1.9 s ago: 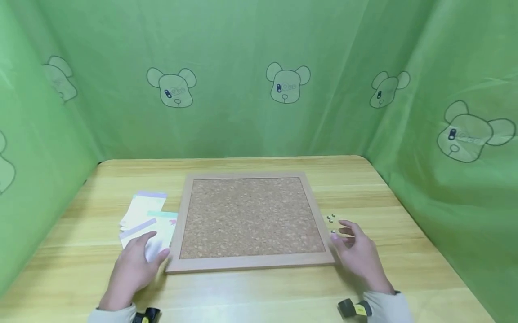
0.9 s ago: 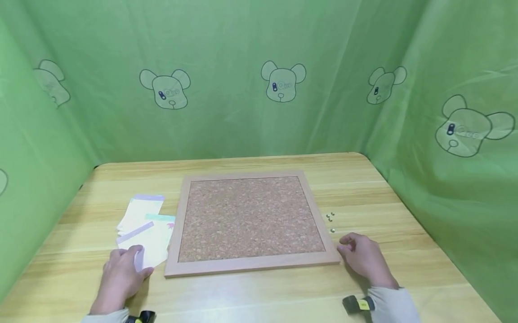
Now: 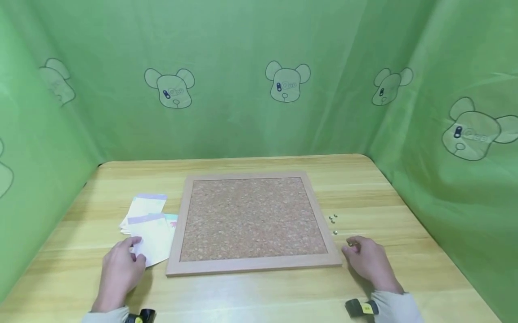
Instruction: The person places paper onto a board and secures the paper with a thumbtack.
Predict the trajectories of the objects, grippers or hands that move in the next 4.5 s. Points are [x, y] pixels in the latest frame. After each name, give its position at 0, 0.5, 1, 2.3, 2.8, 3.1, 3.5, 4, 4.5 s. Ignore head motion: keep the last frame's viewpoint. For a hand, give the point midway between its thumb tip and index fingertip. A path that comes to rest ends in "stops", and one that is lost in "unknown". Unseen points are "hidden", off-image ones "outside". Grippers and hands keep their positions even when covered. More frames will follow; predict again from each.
white note paper with purple header: [151, 239] [144, 234] [145, 231] [152, 225] [167, 228] [172, 230] [183, 233] [190, 237] [193, 239]
left hand: [154, 246] [150, 240] [151, 239] [157, 233] [173, 236] [178, 237] [187, 240] [193, 245] [196, 246]
right hand: [357, 242] [359, 246] [362, 248] [354, 240] [351, 240] [348, 240] [345, 241] [342, 241] [340, 242]

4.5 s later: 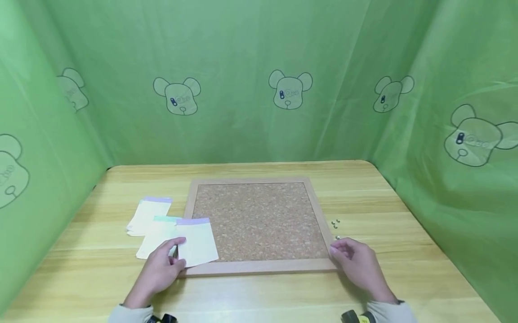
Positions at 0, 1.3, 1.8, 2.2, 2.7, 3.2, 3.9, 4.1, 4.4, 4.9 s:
white note paper with purple header: [197, 241] [207, 240] stops
left hand: [199, 249] [208, 245] stops
right hand: [342, 247] [326, 244] [312, 239] [305, 239] [295, 237] [278, 230] [263, 224] [261, 223] [258, 221] [251, 219]

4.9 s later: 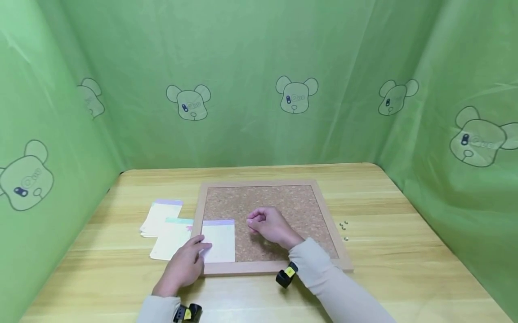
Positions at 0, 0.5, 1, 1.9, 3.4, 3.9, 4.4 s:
right hand: [260, 220] [253, 219] [248, 215] [243, 215] [234, 218] [231, 219] [230, 221]

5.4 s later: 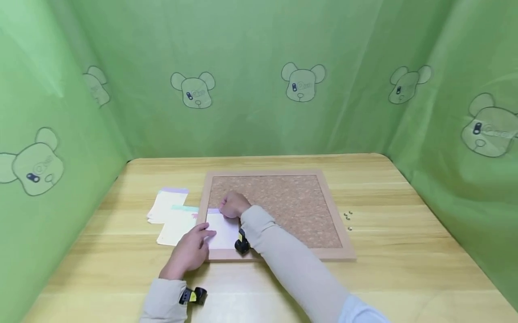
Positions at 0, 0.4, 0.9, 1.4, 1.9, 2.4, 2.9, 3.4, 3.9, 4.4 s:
left hand: [224, 236] [224, 238] [224, 238] [225, 238] [224, 239] [225, 239] [224, 238] [218, 234] [188, 229] [179, 233]
right hand: [236, 210] [240, 210] [240, 211] [240, 213] [239, 213] [241, 212] [247, 212] [262, 212] [290, 213] [329, 203]

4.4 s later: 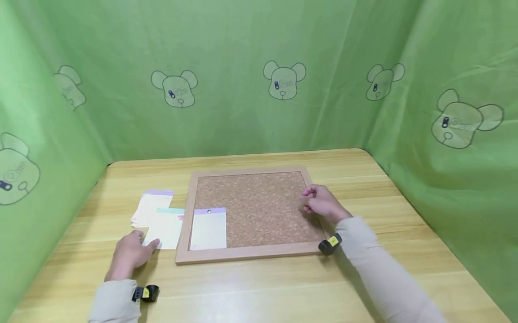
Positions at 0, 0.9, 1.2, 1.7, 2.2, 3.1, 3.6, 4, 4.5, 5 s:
white note paper with green header and pink heart: [164, 228] [165, 229] [164, 228] [161, 222] [157, 214] [170, 215] [178, 215] [188, 215] [197, 215] [204, 216]
left hand: [165, 235] [162, 243] [161, 244] [156, 239] [153, 232] [167, 230] [175, 231] [184, 231] [195, 231] [200, 231]
right hand: [313, 197] [340, 212] [339, 214] [340, 218] [340, 218] [341, 217] [339, 212] [336, 210] [334, 208] [331, 209]

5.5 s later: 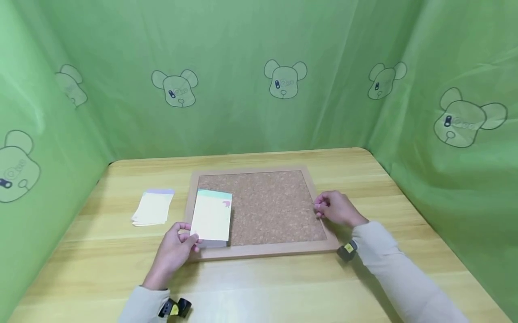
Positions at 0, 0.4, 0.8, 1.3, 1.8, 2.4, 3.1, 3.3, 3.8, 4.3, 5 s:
white note paper with green header and pink heart: [212, 214] [216, 215] [215, 216] [215, 216] [218, 218] [222, 219] [230, 219] [232, 219] [238, 225] [242, 225] [245, 223]
left hand: [209, 231] [213, 232] [213, 233] [213, 231] [216, 233] [220, 233] [227, 232] [230, 232] [236, 233] [244, 236] [252, 237]
right hand: [327, 207] [324, 208] [323, 208] [323, 206] [321, 207] [317, 205] [306, 204] [305, 204] [298, 203] [292, 203] [284, 204]

